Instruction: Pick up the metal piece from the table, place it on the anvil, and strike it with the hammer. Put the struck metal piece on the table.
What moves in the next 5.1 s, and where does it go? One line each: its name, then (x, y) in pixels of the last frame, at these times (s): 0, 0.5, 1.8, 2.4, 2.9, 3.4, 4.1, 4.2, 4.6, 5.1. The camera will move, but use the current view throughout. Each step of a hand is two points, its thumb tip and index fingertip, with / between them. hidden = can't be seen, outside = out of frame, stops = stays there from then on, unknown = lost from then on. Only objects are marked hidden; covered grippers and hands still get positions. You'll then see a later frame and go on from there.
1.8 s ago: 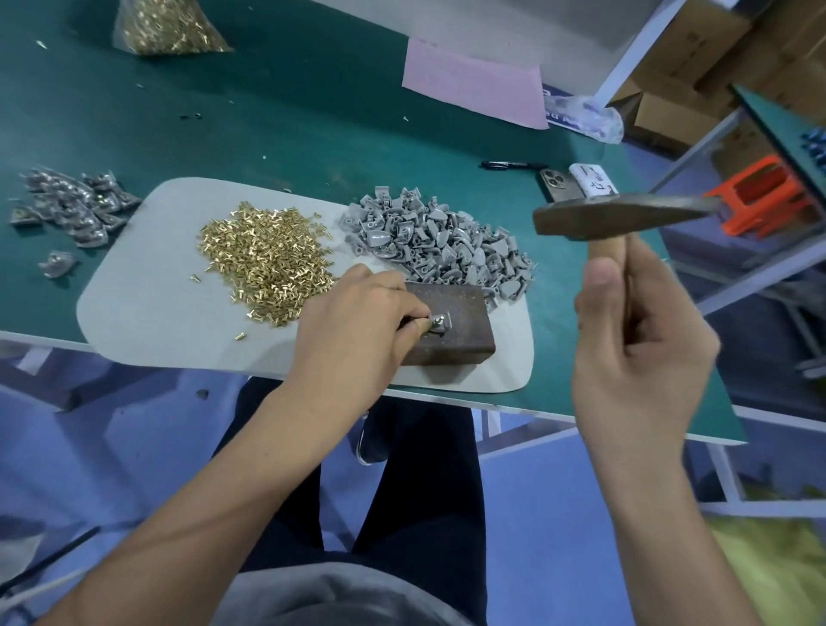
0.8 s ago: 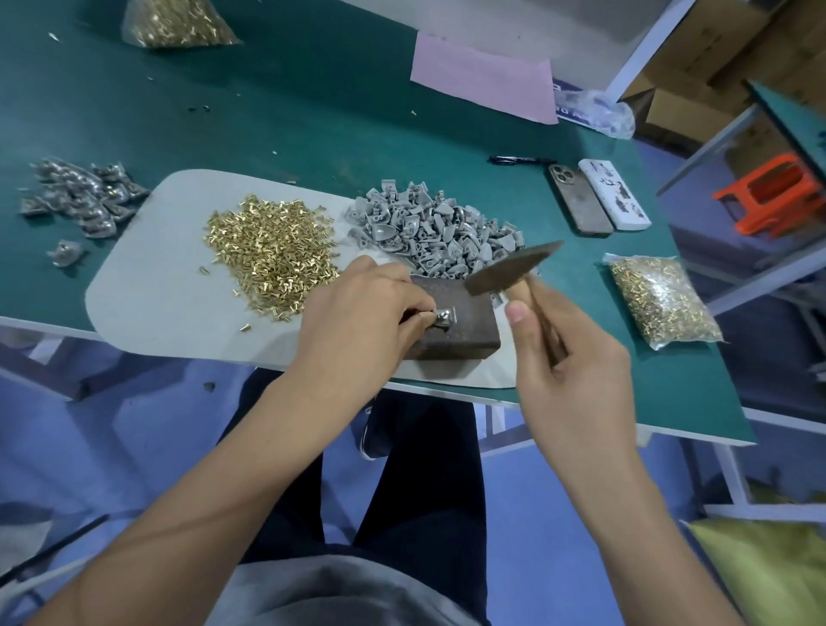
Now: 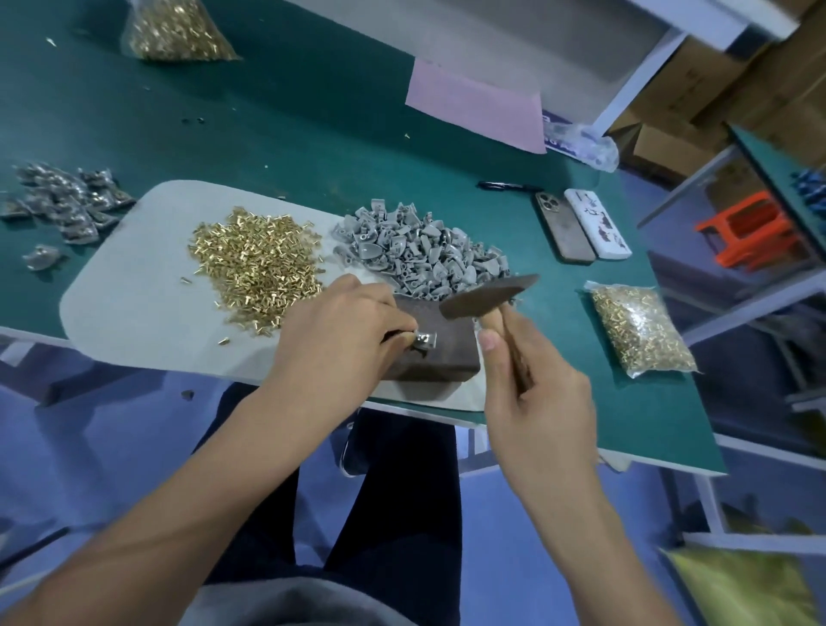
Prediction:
wooden-handled hammer: (490, 308) (473, 323) (505, 357) stops
small gray metal piece: (425, 341) (424, 343) (401, 314) (116, 278) (52, 236) hidden hidden hidden hidden hidden
left hand: (413, 328)/(413, 328) (415, 330)/(418, 329) (388, 313)/(386, 316) (102, 279)/(101, 277) (42, 255)/(37, 239) (194, 317)/(228, 283) (286, 276)/(299, 298) (310, 281)/(320, 304) (343, 252)/(351, 243) (373, 247)/(387, 233)
right hand: (493, 339)/(486, 309) (487, 342)/(482, 317) (463, 320)/(460, 298) (125, 269)/(123, 273) (66, 236)/(72, 241) (250, 271)/(247, 275) (301, 291)/(293, 270) (327, 291)/(318, 275) (409, 296)/(404, 291) (439, 282)/(436, 279)

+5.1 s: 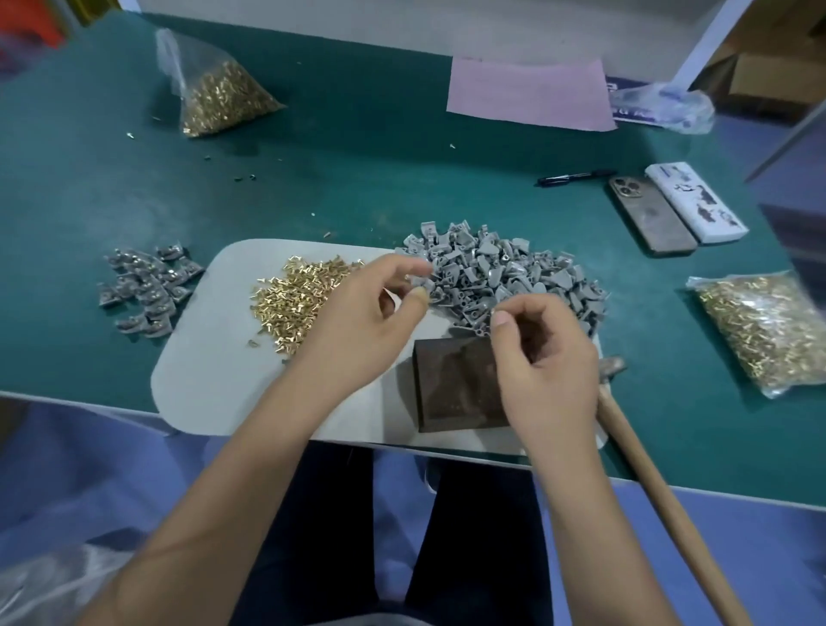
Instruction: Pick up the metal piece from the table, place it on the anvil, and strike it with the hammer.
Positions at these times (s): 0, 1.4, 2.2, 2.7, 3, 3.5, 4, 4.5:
wooden-handled hammer: (609, 407) (609, 407) (598, 397) (549, 373) (529, 366) (525, 371) (525, 376) (595, 390)
small gray metal piece: (419, 283) (472, 382) (482, 386) (485, 386) (479, 382) (479, 387) (477, 388) (486, 390)
left hand: (423, 288)/(436, 270) (463, 386)/(468, 377) (468, 383)/(469, 381) (474, 378)/(469, 375) (477, 381)/(470, 373) (478, 377)/(475, 366) (482, 381)/(478, 365) (477, 377)/(478, 368)
right hand: (500, 317)/(496, 317) (488, 382)/(478, 377) (592, 411)/(620, 401) (571, 389)/(547, 382) (551, 373)/(540, 347) (555, 379)/(553, 345) (552, 384)/(541, 364) (610, 438)/(607, 393)

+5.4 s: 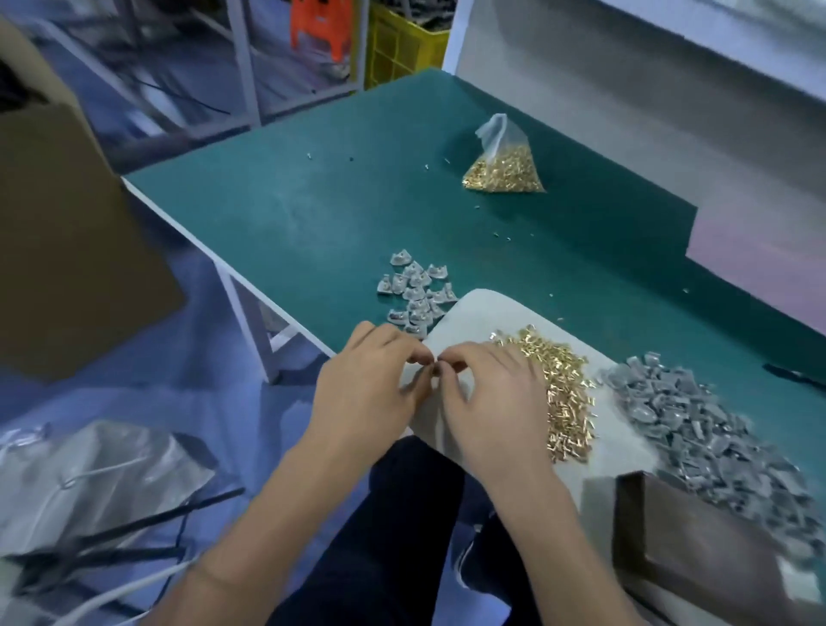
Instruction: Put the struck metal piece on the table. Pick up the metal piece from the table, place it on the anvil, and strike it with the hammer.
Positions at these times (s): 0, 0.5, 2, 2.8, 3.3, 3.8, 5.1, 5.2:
small gray metal piece: (435, 367) (408, 314) hidden hidden hidden hidden hidden hidden
left hand: (431, 368)/(427, 362) (403, 328)/(395, 317) (668, 485)/(646, 479) (740, 551)/(754, 539) (738, 533)/(814, 534) (739, 510)/(772, 537) (726, 468)/(765, 452) (737, 465)/(767, 459)
right hand: (446, 364)/(440, 368) (417, 323)/(415, 321) (665, 505)/(672, 489) outside outside outside/(825, 618) outside/(806, 578) outside/(823, 589)

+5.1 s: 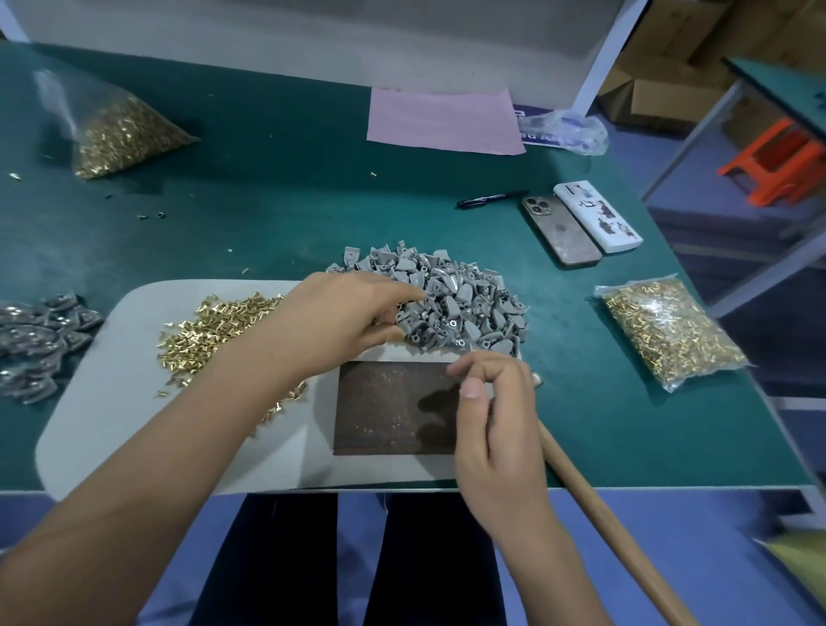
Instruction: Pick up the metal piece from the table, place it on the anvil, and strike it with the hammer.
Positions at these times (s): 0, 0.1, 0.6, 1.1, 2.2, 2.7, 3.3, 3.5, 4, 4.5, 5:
wooden-handled hammer: (552, 449) (552, 449) (552, 449) (552, 449) (552, 449) (552, 449) (552, 449) (552, 449) (527, 426) (500, 397) (454, 405)
small gray metal piece: hidden (401, 320) (375, 384) (395, 410) (388, 414) (385, 410) (386, 413) (389, 413) (412, 414) stops
left hand: (408, 326)/(431, 292) (402, 321)/(425, 300) (389, 393)/(382, 370) (395, 420)/(398, 406) (385, 416)/(386, 403) (382, 418)/(387, 407) (387, 416)/(387, 403) (389, 418)/(391, 395) (406, 413)/(403, 401) stops
right hand: (476, 379)/(462, 385) (486, 377)/(472, 386) (441, 391)/(436, 400) (447, 403)/(441, 409) (399, 412)/(396, 418) (396, 409)/(398, 418) (399, 409)/(396, 416) (401, 409)/(392, 412) (524, 459)/(545, 434) (532, 427)/(510, 417) (492, 429)/(479, 396)

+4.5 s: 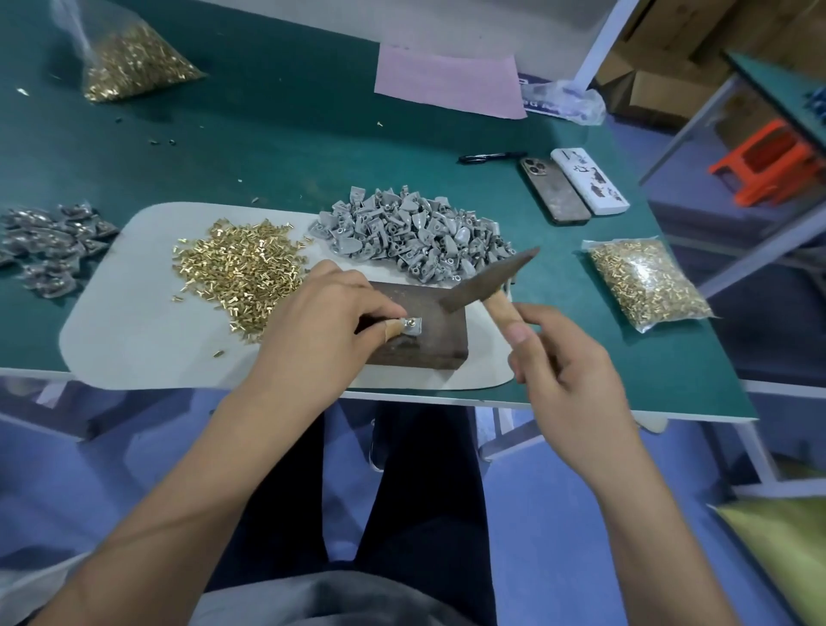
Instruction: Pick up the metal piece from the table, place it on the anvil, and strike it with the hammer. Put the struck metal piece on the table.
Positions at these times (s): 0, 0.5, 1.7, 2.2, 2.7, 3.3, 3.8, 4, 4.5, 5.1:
wooden-handled hammer: (494, 296) (451, 302) (504, 290) (508, 321) (511, 346) stops
small gray metal piece: (412, 327) (411, 327) (410, 325) (402, 310) (164, 306) (42, 292) hidden hidden hidden hidden
left hand: (408, 319)/(405, 311) (408, 321)/(404, 307) (407, 318)/(402, 314) (390, 311)/(384, 309) (126, 309)/(132, 309) (22, 326)/(34, 330) (187, 350)/(182, 330) (217, 350)/(221, 336) (241, 312)/(256, 331) (368, 293)/(376, 298)
right hand: (520, 325)/(500, 322) (486, 323)/(475, 301) (527, 331)/(525, 293) (438, 316)/(434, 297) (178, 303)/(167, 306) (47, 280)/(50, 285) (257, 296)/(249, 294) (276, 317)/(269, 315) (269, 344)/(268, 309) (410, 296)/(406, 294)

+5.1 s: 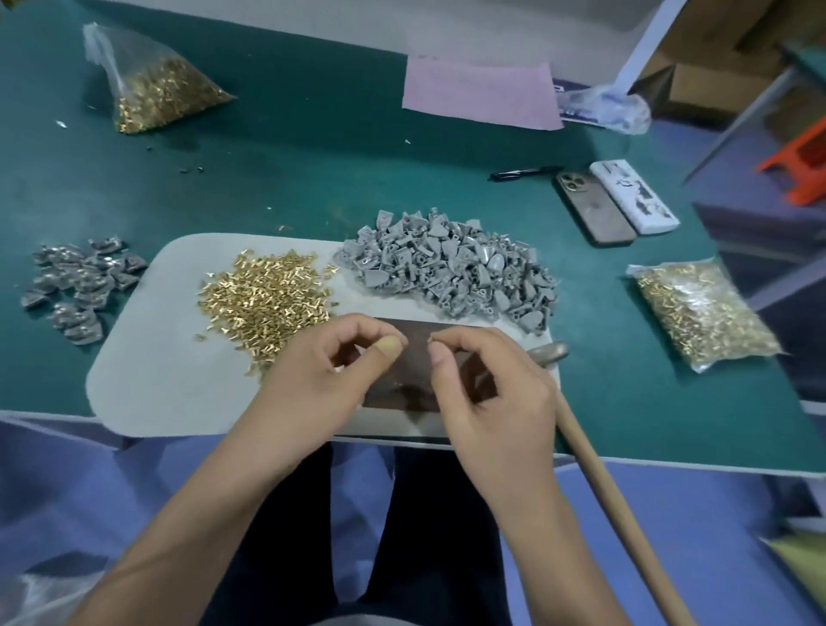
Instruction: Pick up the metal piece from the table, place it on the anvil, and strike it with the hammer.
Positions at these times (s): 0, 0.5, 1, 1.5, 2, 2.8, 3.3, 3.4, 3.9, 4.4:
wooden-handled hammer: (565, 413) (565, 413) (565, 413) (565, 413) (565, 413) (565, 413) (565, 413) (565, 413) (565, 413) (542, 383)
small gray metal piece: hidden (383, 278) (415, 283) (434, 365) (436, 371) (433, 372) (429, 371) (428, 367) (432, 372) (436, 376)
left hand: (397, 341)/(405, 346) (384, 278)/(387, 266) (414, 268)/(439, 257) (440, 343)/(446, 340) (433, 396)/(432, 357) (433, 377)/(435, 366) (416, 378)/(426, 370) (414, 378)/(421, 373) (424, 376)/(432, 371) (428, 375)/(431, 370)
right hand: (442, 345)/(438, 342) (484, 313)/(480, 351) (466, 314)/(465, 333) (483, 362)/(502, 388) (477, 370)/(478, 374) (447, 365)/(445, 371) (439, 366)/(443, 373) (441, 372)/(449, 378) (442, 368)/(437, 379) (552, 414)/(574, 399)

